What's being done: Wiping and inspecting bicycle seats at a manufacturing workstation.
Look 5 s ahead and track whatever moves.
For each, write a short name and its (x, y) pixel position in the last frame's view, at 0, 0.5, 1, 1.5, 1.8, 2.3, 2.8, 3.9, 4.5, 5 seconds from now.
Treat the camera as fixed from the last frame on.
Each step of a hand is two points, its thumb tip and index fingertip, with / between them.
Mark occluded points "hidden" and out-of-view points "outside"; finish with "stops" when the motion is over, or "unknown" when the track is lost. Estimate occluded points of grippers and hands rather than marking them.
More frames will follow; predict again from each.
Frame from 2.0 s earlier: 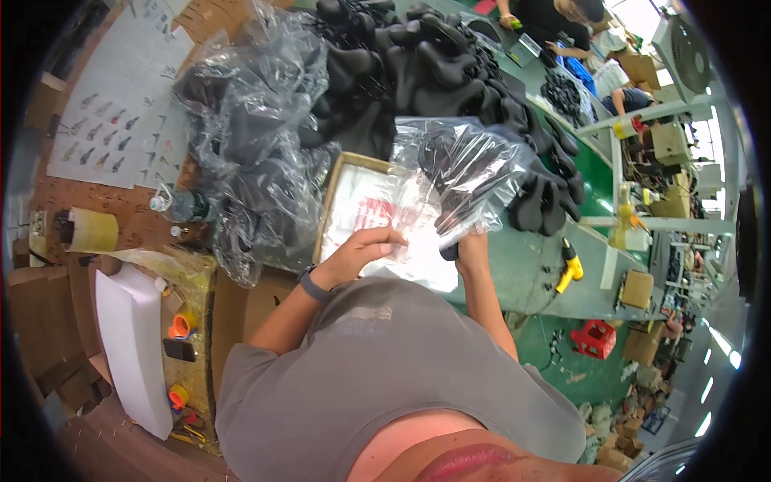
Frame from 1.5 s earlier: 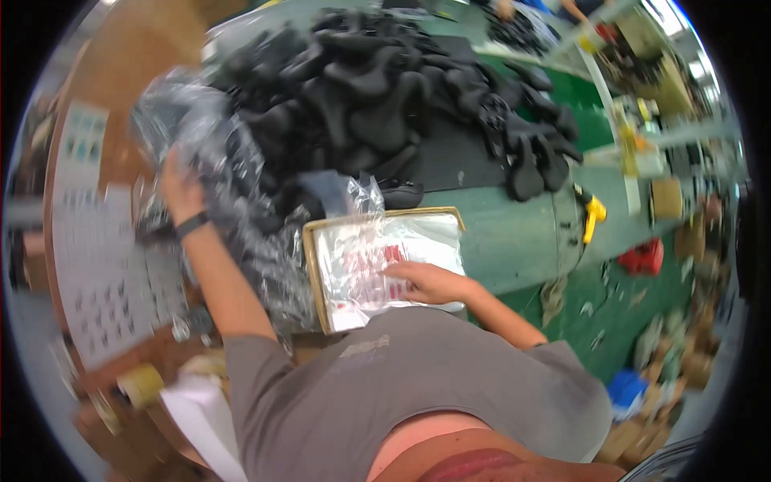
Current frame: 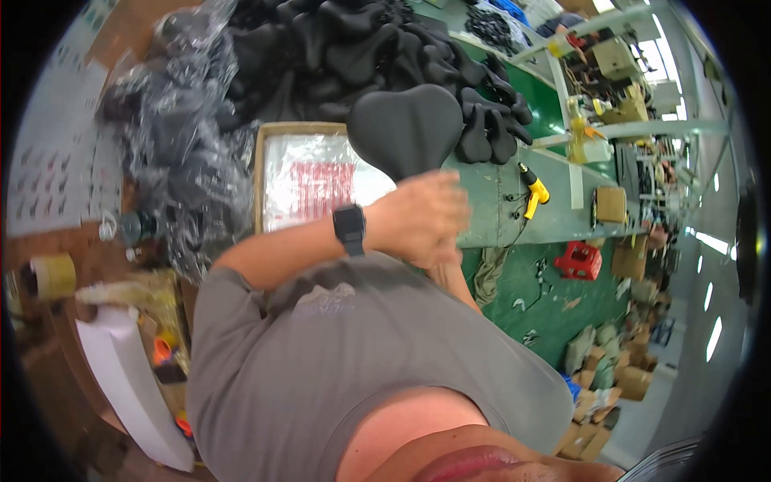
black bicycle seat: (406, 135) (498, 181) (447, 234) (373, 190) (388, 171) (380, 169) (183, 12) hidden hidden hidden
clear plastic bag: (323, 183) (323, 183) (333, 192) (319, 208) (300, 214) (356, 175) (183, 14) hidden hidden hidden
black bicycle seat: hidden hidden hidden hidden hidden hidden hidden (414, 134) (452, 165) (424, 154)
left hand: (451, 236)/(471, 209) (388, 180)/(376, 178) (392, 188)/(382, 187) (361, 217)/(363, 215) (252, 211)/(260, 207) (346, 253)/(358, 241) (174, 54)/(176, 48) (356, 176)/(360, 169) (349, 217)/(354, 211) (458, 266)/(483, 227)
right hand: (444, 190)/(398, 205) (461, 241)/(448, 208) (432, 257)/(435, 257) (377, 225)/(378, 208) (387, 215)/(378, 200) (378, 203)/(395, 174) (408, 156)/(415, 129) (416, 171)/(430, 162) (482, 227)/(442, 227) (463, 223)/(411, 209)

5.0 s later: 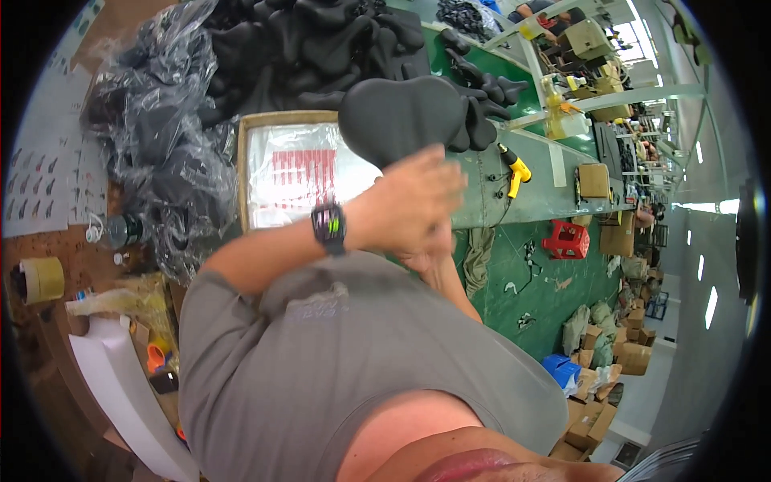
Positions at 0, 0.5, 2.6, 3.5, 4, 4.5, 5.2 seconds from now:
black bicycle seat: (401, 127) (497, 185) (184, 48) hidden hidden hidden hidden
clear plastic bag: (307, 175) (317, 176) (182, 51) hidden hidden hidden hidden
black bicycle seat: hidden hidden hidden (408, 144) (402, 226) (408, 155) (289, 186)
clear plastic bag: hidden hidden (322, 169) (322, 169) (319, 172) (318, 174) (226, 188)
left hand: (444, 229)/(465, 186) (380, 171)/(369, 166) (171, 87)/(170, 84) (367, 182)/(357, 178) (372, 174)/(363, 172) (312, 158)/(319, 157) (226, 174)/(230, 180)
right hand: (445, 190)/(393, 182) (463, 235)/(472, 213) (396, 188)/(397, 177) (408, 147)/(423, 144) (396, 234)/(396, 241) (396, 195)/(401, 177) (331, 224)/(327, 159)

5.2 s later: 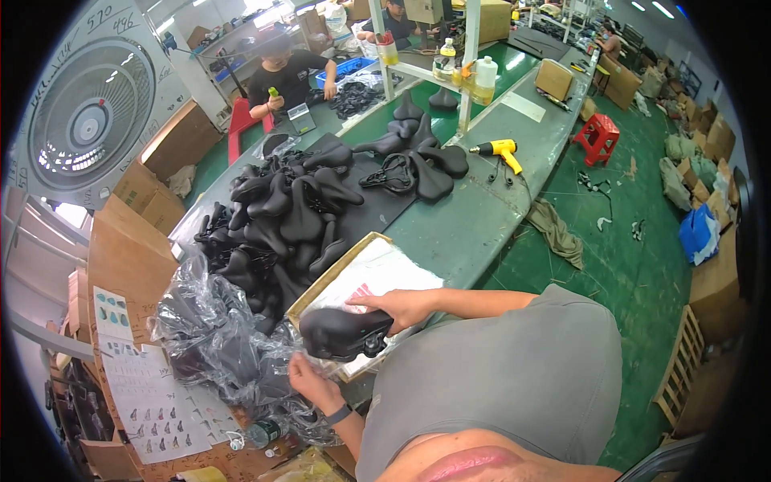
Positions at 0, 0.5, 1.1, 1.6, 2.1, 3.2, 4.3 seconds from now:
black bicycle seat: (345, 333) (350, 243) (162, 328) (196, 298) hidden hidden hidden
clear plastic bag: (307, 361) (354, 253) (164, 331) (196, 297) hidden hidden hidden
black bicycle seat: hidden hidden (317, 178) (332, 181) (368, 162) (441, 224) (386, 281)
left hand: (300, 353)/(305, 355) (350, 319)/(347, 306) (177, 348)/(180, 347) (233, 326)/(214, 340) (322, 296)/(311, 282) (409, 273)/(399, 275) (371, 285)/(374, 280)
right hand: (392, 334)/(352, 298) (371, 280)/(368, 261) (384, 222)/(380, 215) (357, 208)/(356, 187) (406, 202)/(396, 203) (456, 268)/(449, 260) (422, 293)/(400, 268)

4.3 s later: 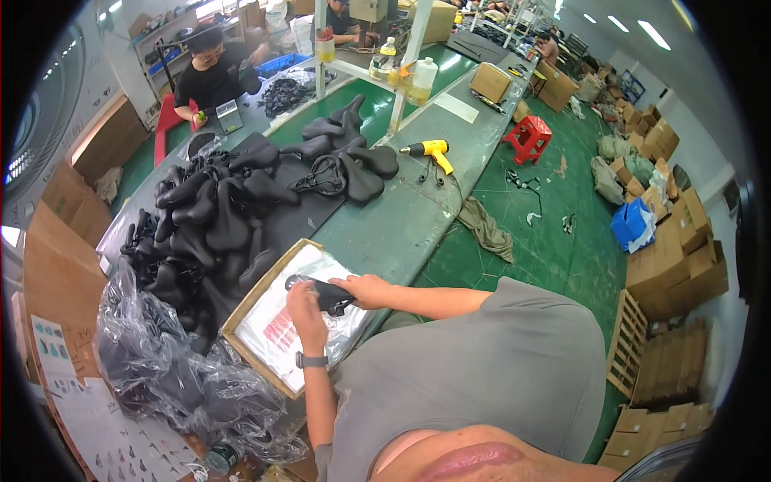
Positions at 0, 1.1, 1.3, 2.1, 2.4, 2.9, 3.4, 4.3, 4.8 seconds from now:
black bicycle seat: (320, 294) (154, 270) (100, 327) (135, 331) hidden hidden hidden hidden hidden
clear plastic bag: (295, 316) (156, 271) (101, 324) (133, 329) hidden hidden hidden hidden hidden
black bicycle seat: (267, 189) (267, 189) (267, 189) (273, 202) (271, 200) (309, 281) (385, 206) (334, 301) (253, 288)
clear plastic bag: hidden (305, 322) (305, 322) (305, 322) (305, 322) (305, 322) (305, 315) (316, 316) (258, 282)
left hand: (306, 299)/(308, 294) (167, 294)/(163, 290) (108, 342)/(108, 344) (272, 310)/(268, 302) (270, 296)/(263, 287) (304, 239)/(288, 217) (340, 275)/(330, 280) (343, 299)/(342, 300) (294, 313)/(286, 304)
right hand: (357, 301)/(332, 277) (242, 275)/(228, 270) (266, 251)/(259, 242) (293, 217)/(301, 203) (327, 216)/(297, 245) (355, 256)/(341, 304) (408, 244)/(404, 229) (364, 295)/(331, 274) (303, 290)/(292, 285)

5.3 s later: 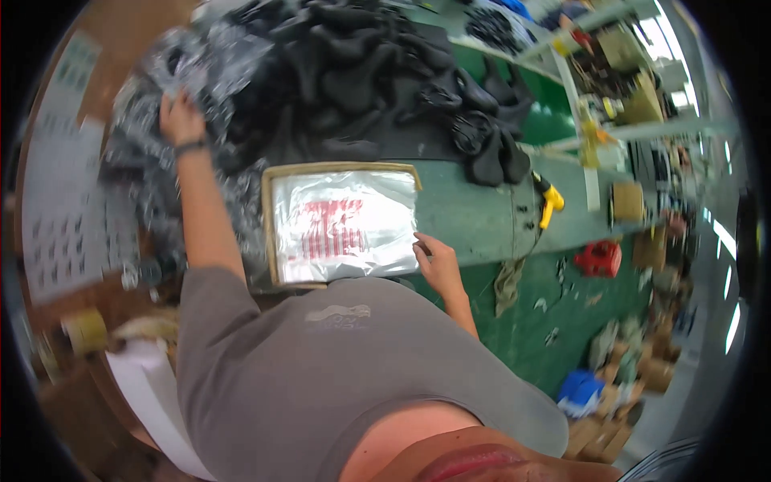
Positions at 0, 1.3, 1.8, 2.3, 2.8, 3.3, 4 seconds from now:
black bicycle seat: hidden (475, 119) (408, 199) (368, 223) (361, 228) (357, 238) (357, 242)
black bicycle seat: hidden (515, 163) (515, 163) (515, 163) (515, 163) (509, 167) (539, 122)
left hand: (179, 92)/(178, 87) (416, 181)/(427, 175) (411, 154)/(398, 131) (356, 197)/(339, 206) (355, 199)/(334, 189) (347, 213)/(329, 202) (343, 215)/(324, 204)
right hand: (417, 248)/(417, 235) (498, 154)/(463, 146) (443, 224)/(404, 245) (446, 236)/(454, 224) (496, 143)/(511, 132) (482, 138)/(490, 136) (524, 86)/(536, 81)

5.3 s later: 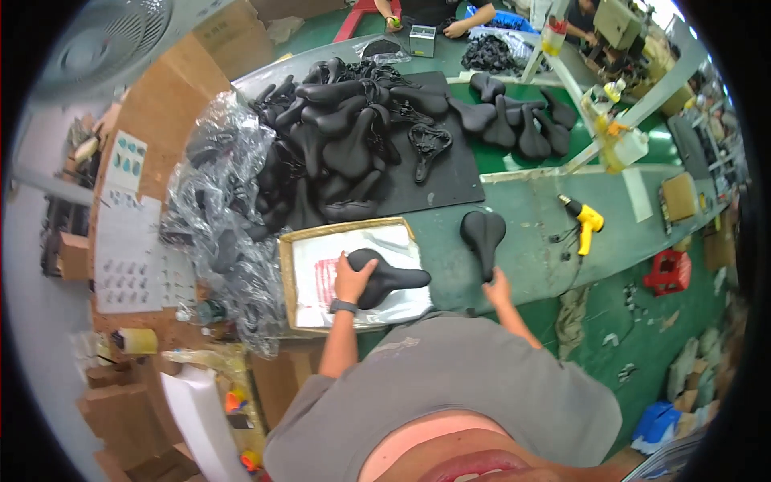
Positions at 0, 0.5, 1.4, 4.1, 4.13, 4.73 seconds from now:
black bicycle seat: (383, 277) (409, 278) (511, 291) hidden hidden hidden
black bicycle seat: (483, 237) (477, 259) (477, 259) (469, 275) (467, 283) (477, 262)
left hand: (373, 262)/(341, 250) (395, 287)/(392, 245) (417, 273)/(409, 269) (370, 288)/(364, 267) (375, 287)/(369, 267) (364, 272)/(363, 270)
right hand: (486, 283)/(494, 266) (427, 310)/(428, 272) (482, 326)/(502, 315) (474, 302)/(489, 293) (473, 310)/(489, 296) (488, 301)/(441, 300)

